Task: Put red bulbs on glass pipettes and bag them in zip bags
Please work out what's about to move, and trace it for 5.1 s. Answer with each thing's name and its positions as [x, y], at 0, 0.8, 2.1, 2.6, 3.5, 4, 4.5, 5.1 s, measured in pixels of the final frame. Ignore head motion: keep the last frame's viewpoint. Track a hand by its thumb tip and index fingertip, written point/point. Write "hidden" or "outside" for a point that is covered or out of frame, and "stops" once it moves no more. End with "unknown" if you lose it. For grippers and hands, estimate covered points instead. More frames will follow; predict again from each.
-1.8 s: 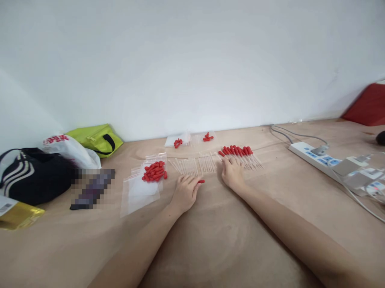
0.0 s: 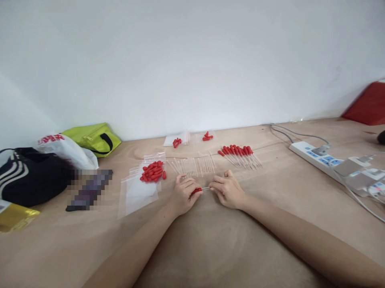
red rubber bulb: [197, 190] [217, 149] hidden hidden hidden hidden hidden hidden
glass pipette: [207, 188] [224, 157] hidden hidden hidden hidden hidden hidden
clear zip bag with pile of red bulbs: [153, 172] [153, 172] [171, 169] [176, 170] [172, 170] stops
left hand: [202, 191]/[201, 192] [193, 183]/[195, 173] [172, 164]/[171, 161] [174, 163]/[172, 161] [199, 186]/[200, 185] [198, 182]/[201, 181] [200, 184]/[203, 183] [201, 187]/[203, 189]
right hand: [213, 187]/[211, 192] [229, 163]/[226, 161] [217, 162]/[217, 163] [221, 162]/[222, 165] [215, 185]/[218, 180] [215, 179]/[217, 182] [213, 183]/[215, 185] [214, 182]/[215, 186]

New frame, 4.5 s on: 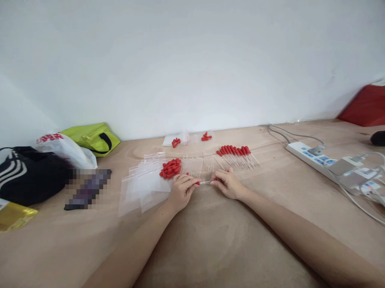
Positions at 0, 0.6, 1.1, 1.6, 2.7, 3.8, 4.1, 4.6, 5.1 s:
red rubber bulb: [197, 183] [198, 186] [199, 188] [196, 183] [219, 152] hidden hidden hidden hidden
glass pipette: [206, 182] [207, 185] [206, 186] [203, 183] [224, 160] hidden hidden hidden hidden
red rubber bulb: hidden hidden hidden hidden hidden [196, 180] [195, 180] [197, 187] [197, 189]
glass pipette: hidden hidden hidden hidden hidden [208, 178] [206, 180] [206, 186] [205, 188]
left hand: [198, 183]/[201, 182] [199, 186]/[201, 188] [200, 188]/[201, 190] [197, 182]/[199, 182] [186, 179]/[182, 178] [195, 182]/[198, 180] [194, 181]/[198, 181] [199, 187]/[199, 190] [201, 190]/[200, 192]
right hand: [211, 182]/[213, 184] [212, 182]/[213, 185] [210, 184]/[211, 189] [206, 184]/[206, 185] [223, 158]/[229, 162] [217, 181]/[213, 182] [215, 182]/[210, 183] [212, 184]/[212, 187] [208, 186]/[209, 191]

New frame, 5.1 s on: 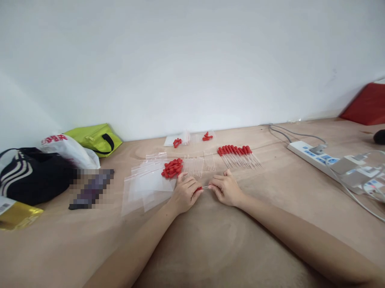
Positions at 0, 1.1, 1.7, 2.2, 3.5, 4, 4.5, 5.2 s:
red rubber bulb: [199, 189] [244, 150] hidden hidden hidden hidden hidden hidden
glass pipette: hidden hidden hidden hidden [211, 180] [208, 181] [206, 184] [203, 182]
left hand: [202, 189]/[202, 191] [192, 181]/[192, 176] [181, 171]/[177, 168] [177, 169]/[176, 170] [198, 183]/[198, 183] [198, 182]/[201, 182] [201, 185]/[200, 187] [198, 182]/[198, 183]
right hand: [210, 185]/[211, 190] [245, 155]/[244, 157] [215, 161]/[217, 163] [216, 160]/[218, 163] [214, 179]/[216, 180] [211, 180]/[214, 182] [210, 182]/[212, 186] [206, 184]/[205, 185]

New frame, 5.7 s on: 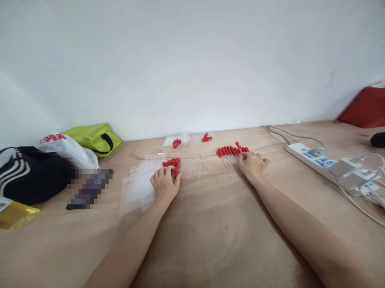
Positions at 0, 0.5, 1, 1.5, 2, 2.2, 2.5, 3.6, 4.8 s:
red rubber bulb: hidden hidden [197, 184] [194, 180] [195, 182] [197, 183] [196, 185] [198, 189] [232, 146]
glass pipette: hidden hidden hidden [210, 161] [211, 179] [209, 181] [208, 183] [206, 188] [238, 155]
left hand: [178, 174]/[173, 168] [178, 174]/[174, 176] [196, 185]/[198, 183] [194, 182]/[195, 181] [195, 183]/[199, 182] [196, 183]/[200, 183] [198, 183]/[199, 185] [200, 189]/[201, 192] [178, 172]/[176, 169]
right hand: [242, 155]/[241, 156] [215, 162]/[217, 164] [211, 160]/[212, 163] [213, 161]/[216, 163] [220, 180]/[220, 183] [216, 180]/[216, 183] [214, 182]/[214, 185] [210, 186]/[211, 191] [232, 153]/[234, 155]

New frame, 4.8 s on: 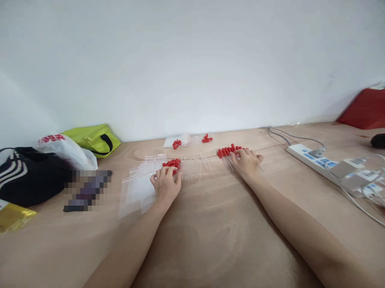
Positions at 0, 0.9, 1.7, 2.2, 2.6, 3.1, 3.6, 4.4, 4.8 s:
red rubber bulb: hidden [182, 173] [198, 184] [200, 187] [200, 189] [197, 185] [214, 151] stops
glass pipette: hidden [212, 164] [209, 184] [209, 186] [208, 189] [204, 186] [220, 160] hidden hidden
clear zip bag with pile of red bulbs: [171, 166] [171, 166] [171, 166] [171, 166] [171, 166] [171, 166] [171, 166] [175, 166] [179, 165]
left hand: [179, 173]/[177, 170] [180, 175]/[183, 173] [199, 185]/[200, 182] [200, 187]/[202, 188] [201, 189]/[202, 192] [199, 185]/[201, 186] [176, 173]/[171, 173] [178, 173]/[177, 173] [181, 170]/[180, 171]
right hand: [233, 154]/[235, 156] [219, 167]/[218, 167] [216, 186]/[212, 187] [215, 186]/[210, 188] [214, 188]/[211, 191] [208, 189]/[207, 190] [220, 160]/[219, 160] [209, 163]/[211, 166] [218, 160]/[218, 162]

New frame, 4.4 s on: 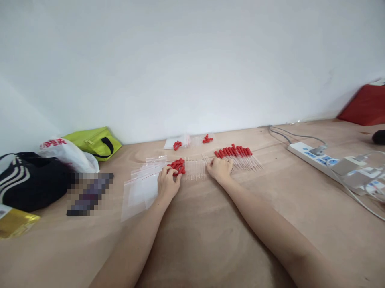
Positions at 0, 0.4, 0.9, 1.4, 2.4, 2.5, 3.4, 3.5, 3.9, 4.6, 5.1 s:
red rubber bulb: hidden [178, 174] [199, 186] [200, 183] [203, 193] [203, 194] [229, 149] [229, 149] hidden hidden hidden
glass pipette: hidden [213, 158] [221, 180] [212, 183] [211, 192] [211, 192] hidden hidden hidden hidden hidden
red rubber bulb: hidden [190, 171] [190, 171] [190, 171] [190, 171] [190, 171] [190, 171] [190, 171] [190, 171] [196, 182] [198, 188]
left hand: [179, 174]/[178, 174] [182, 171]/[181, 173] [201, 189]/[202, 184] [201, 185]/[203, 182] [206, 194]/[206, 196] [206, 194]/[206, 196] [189, 181]/[188, 177] [189, 181]/[188, 177] [187, 178]/[184, 175] [191, 185]/[191, 184] [198, 190]/[196, 188]
right hand: [210, 164]/[212, 166] [219, 160]/[219, 163] [228, 182]/[223, 183] [220, 186]/[214, 186] [218, 192]/[212, 194] [218, 192]/[212, 194] [231, 155]/[230, 156] [230, 155]/[230, 158] [220, 160]/[220, 162] [221, 174]/[222, 176] [224, 180]/[226, 182]

